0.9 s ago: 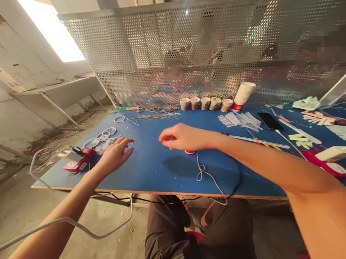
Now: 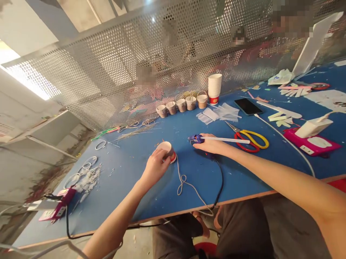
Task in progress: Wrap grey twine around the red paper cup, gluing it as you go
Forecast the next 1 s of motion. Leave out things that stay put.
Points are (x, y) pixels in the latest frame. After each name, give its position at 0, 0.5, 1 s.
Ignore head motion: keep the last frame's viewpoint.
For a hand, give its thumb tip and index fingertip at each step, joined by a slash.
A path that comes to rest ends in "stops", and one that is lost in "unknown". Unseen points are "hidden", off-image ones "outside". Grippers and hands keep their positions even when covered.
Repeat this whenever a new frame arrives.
blue hot glue gun: (198, 140) (195, 138) (191, 143)
left hand: (169, 157)/(171, 159) (163, 151)/(164, 153) (163, 159)/(164, 157)
right hand: (194, 145)/(197, 143) (190, 144)/(189, 144) (187, 153)/(185, 148)

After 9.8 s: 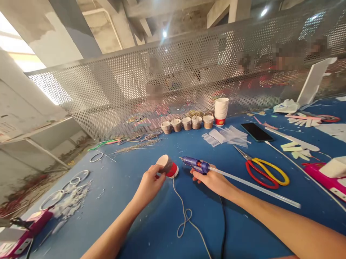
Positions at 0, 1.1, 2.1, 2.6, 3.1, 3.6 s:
red paper cup partly wrapped in twine: (168, 167) (174, 176) (175, 177) stops
blue hot glue gun: (197, 165) (199, 189) (199, 188) (201, 184) stops
left hand: (163, 174)/(167, 173) (169, 181)/(173, 180) (167, 183)/(170, 183) (168, 182)/(169, 182) (168, 184)/(170, 181) (167, 184)/(171, 178)
right hand: (193, 171)/(192, 173) (191, 191)/(197, 198) (191, 189)/(198, 198) (192, 186)/(198, 195) (193, 183)/(195, 192) (192, 186)/(197, 197)

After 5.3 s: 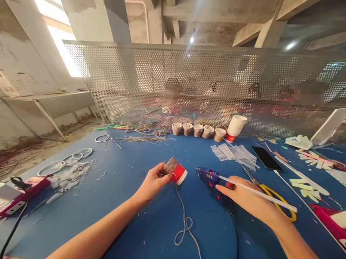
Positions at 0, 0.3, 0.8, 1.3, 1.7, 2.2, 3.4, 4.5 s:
red paper cup partly wrapped in twine: (175, 171) (177, 174) (177, 176) (181, 188) (183, 194) (182, 193) (182, 194) (186, 183)
grey twine: (186, 227) (186, 227) (186, 226) (187, 227) (187, 227) (187, 227) (187, 226) (193, 221)
left hand: (174, 175)/(173, 175) (175, 178)/(174, 179) (176, 185)/(178, 186) (179, 192)/(184, 190) (181, 196)/(186, 193) (180, 194)/(181, 193) (181, 192)/(176, 193) (182, 182)/(185, 189)
right hand: (219, 186)/(228, 193) (205, 202)/(206, 207) (186, 187)/(187, 197) (188, 191)/(189, 192) (191, 189)/(188, 192) (191, 189)/(189, 194) (191, 188)/(191, 193) (193, 185)/(192, 188)

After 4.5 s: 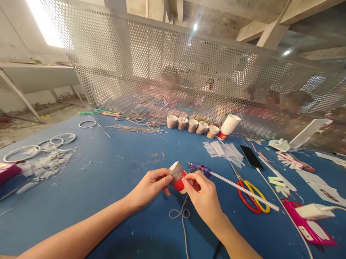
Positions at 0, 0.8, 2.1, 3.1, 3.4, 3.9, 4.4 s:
red paper cup partly wrapped in twine: (178, 178) (177, 182) (176, 185) (174, 185) (174, 185) (174, 185) (174, 176)
left hand: (175, 177)/(177, 183) (176, 186)/(178, 182) (172, 189)/(173, 186) (172, 187)/(168, 190) (171, 188)/(169, 189) (171, 186)/(170, 190) (173, 182)/(173, 183)
right hand: (185, 179)/(184, 182) (186, 182)/(181, 185) (185, 182)/(183, 188) (183, 184)/(182, 188) (184, 183)/(182, 188) (183, 181)/(183, 186) (178, 197)/(174, 201)

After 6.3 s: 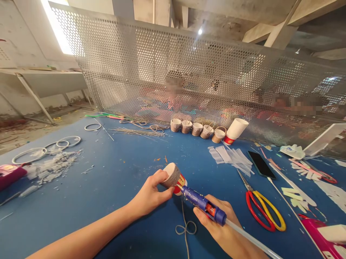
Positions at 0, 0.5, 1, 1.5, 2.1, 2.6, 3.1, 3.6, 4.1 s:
red paper cup partly wrapped in twine: (175, 179) (175, 180) (174, 183) (175, 185) (176, 187) (175, 188) (176, 189) (174, 188) (174, 180)
blue hot glue gun: (204, 204) (204, 206) (208, 203) (208, 207) (205, 211) (211, 205) (214, 199) (216, 187) (208, 182)
right hand: (195, 207)/(201, 215) (197, 208)/(199, 214) (199, 205)/(203, 213) (200, 209)/(203, 217) (197, 213)/(200, 218) (204, 205)/(210, 218) (206, 202)/(207, 201) (207, 187)/(213, 206) (204, 182)/(205, 184)

